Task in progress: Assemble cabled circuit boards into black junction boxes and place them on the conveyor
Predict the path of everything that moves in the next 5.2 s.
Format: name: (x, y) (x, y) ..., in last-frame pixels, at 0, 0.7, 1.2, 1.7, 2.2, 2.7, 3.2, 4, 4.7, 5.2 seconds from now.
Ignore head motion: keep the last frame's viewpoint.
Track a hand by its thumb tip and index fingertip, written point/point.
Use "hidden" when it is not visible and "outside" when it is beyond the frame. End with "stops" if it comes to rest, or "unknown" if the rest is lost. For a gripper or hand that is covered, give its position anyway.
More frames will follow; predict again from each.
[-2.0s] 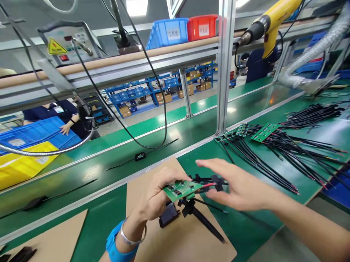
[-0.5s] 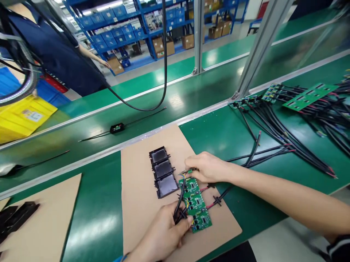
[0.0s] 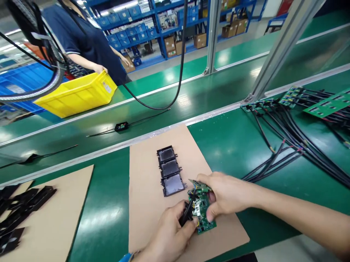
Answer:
green circuit board with cables: (200, 186) (181, 194) (167, 185) (168, 186) (170, 186) (170, 184) stops
green circuit board with cables: (198, 198) (193, 205) stops
green circuit board with cables: (201, 210) (196, 216) stops
green circuit board with cables: (206, 223) (199, 227) stops
left hand: (196, 217)/(195, 219) (157, 226)/(164, 200) (166, 188)/(163, 189) (165, 190)/(165, 182) (167, 197)/(167, 182) (157, 191)/(162, 181) (159, 184)/(156, 196) (161, 192)/(160, 199) (161, 190)/(169, 186) (164, 193)/(171, 189)
right hand: (208, 208)/(203, 194) (191, 191)/(202, 196) (181, 177)/(178, 182) (178, 183)/(173, 185) (179, 182)/(174, 183) (174, 182)/(174, 183) (173, 184)/(174, 183) (173, 186)/(176, 191) (174, 179)/(178, 181) (176, 180)/(174, 181)

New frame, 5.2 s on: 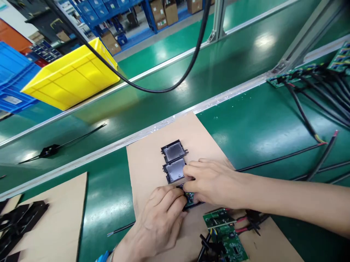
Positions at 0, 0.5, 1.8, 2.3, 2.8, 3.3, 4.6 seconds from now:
green circuit board with cables: (190, 196) (191, 193) (185, 197) (183, 193) (183, 200) (191, 200) (86, 132)
black junction box: (191, 196) (195, 194) (190, 196) (186, 193) (186, 199) (192, 199) (86, 133)
left hand: (180, 209)/(189, 202) (191, 209)/(205, 199) (190, 216)/(200, 204) (192, 215)/(201, 200) (189, 217)/(201, 202) (179, 218)/(193, 192) (223, 253)/(210, 219)
right hand: (194, 191)/(191, 192) (211, 185)/(198, 178) (218, 191)/(216, 192) (208, 192)/(197, 182) (219, 188)/(205, 178) (220, 185)/(211, 185) (223, 216)/(234, 225)

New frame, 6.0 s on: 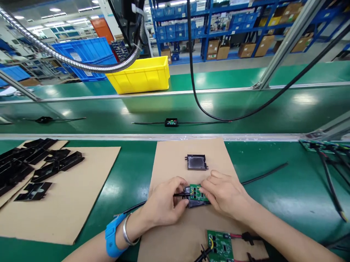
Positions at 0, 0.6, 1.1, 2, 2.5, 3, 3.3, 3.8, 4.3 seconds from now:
green circuit board with cables: (198, 193) (197, 202) (194, 204) (194, 206) (195, 204) (193, 205) (202, 203) stops
black junction box: (196, 199) (197, 203) (194, 203) (195, 203) (197, 202) (196, 203) (202, 202) stops
left hand: (186, 205)/(189, 187) (189, 213)/(194, 192) (188, 213)/(194, 195) (181, 203)/(182, 209) (179, 200)/(181, 201) (182, 201)/(185, 204) (189, 215)/(204, 209) (187, 213)/(200, 214) (185, 219)/(202, 211)
right hand: (204, 188)/(209, 194) (203, 194)/(206, 201) (198, 202)/(203, 201) (197, 201)/(193, 203) (203, 200)/(203, 206) (190, 199)/(194, 190) (223, 206)/(219, 199) (219, 200)/(217, 213) (220, 201)/(222, 214)

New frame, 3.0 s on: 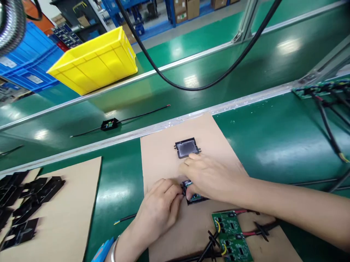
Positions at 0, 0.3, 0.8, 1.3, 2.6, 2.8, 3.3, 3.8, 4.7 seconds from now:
green circuit board with cables: (193, 193) (198, 190) (194, 186) (192, 187) (189, 200) (189, 200) (191, 193) (185, 200) (170, 125)
black junction box: (194, 193) (199, 191) (197, 188) (197, 188) (192, 197) (193, 196) (193, 193) (187, 198) (171, 125)
left hand: (178, 196)/(183, 197) (189, 208)/(204, 196) (187, 205)/(201, 201) (187, 210)/(203, 197) (187, 207)/(192, 181) (191, 210)/(187, 178) (195, 204)/(203, 199) (185, 206)/(183, 183) (168, 138)/(164, 122)
right hand: (187, 190)/(190, 180) (222, 188)/(217, 182) (217, 184)/(218, 197) (219, 183)/(223, 195) (241, 176)/(232, 170) (246, 175)/(237, 170) (211, 186)/(203, 180) (238, 179)/(232, 173) (207, 116)/(200, 118)

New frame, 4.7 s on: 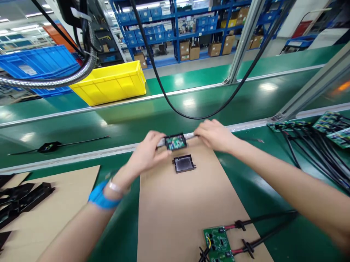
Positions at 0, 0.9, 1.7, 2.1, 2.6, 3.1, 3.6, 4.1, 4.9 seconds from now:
green circuit board with cables: (176, 143) (121, 145) stops
green circuit board with cables: (217, 239) (202, 221) (189, 213) (192, 213) (189, 218) (188, 216) (187, 214) (186, 215) (193, 211)
green circuit board with cables: (221, 258) (207, 237) (192, 249) stops
black junction box: (176, 143) (121, 145) stops
black junction box: (184, 164) (184, 164) (184, 164) (191, 213) (188, 216) (187, 215) (188, 214) (185, 214) (193, 211)
left hand: (169, 153)/(167, 139) (206, 238)/(201, 224) (177, 234)/(177, 217) (182, 229)/(183, 204) (181, 228)/(185, 203) (171, 218)/(174, 224) (172, 214)/(173, 225) (171, 220)/(172, 225) (183, 229)/(198, 220)
right hand: (202, 138)/(197, 139) (220, 212)/(226, 220) (199, 204)/(206, 212) (195, 209)/(194, 214) (189, 214)/(190, 215) (189, 212)/(191, 220) (189, 212)/(192, 219) (191, 230)/(197, 231) (220, 213)/(217, 218)

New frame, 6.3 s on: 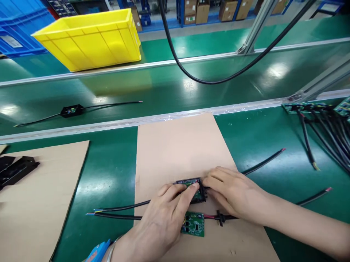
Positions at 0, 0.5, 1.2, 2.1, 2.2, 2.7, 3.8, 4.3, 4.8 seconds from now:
green circuit board with cables: (191, 190) (191, 189) (190, 191) (194, 189) (193, 190) (191, 190) (182, 189) (185, 193) (186, 193)
black junction box: (191, 191) (191, 189) (191, 192) (194, 190) (193, 190) (191, 190) (181, 189) (185, 193) (186, 193)
left hand: (175, 207)/(196, 187) (185, 205)/(196, 183) (183, 204)/(191, 179) (197, 210)/(204, 189) (192, 208)/(203, 188) (181, 210)/(179, 181) (172, 193)/(177, 193) (179, 207)/(180, 184) (184, 208)/(182, 184)
right hand: (215, 188)/(207, 191) (216, 187)/(205, 190) (212, 186)/(205, 188) (211, 185)/(205, 188) (212, 185)/(204, 188) (213, 188)/(205, 187) (178, 208)/(183, 206) (187, 195)/(187, 189) (188, 194)/(187, 189)

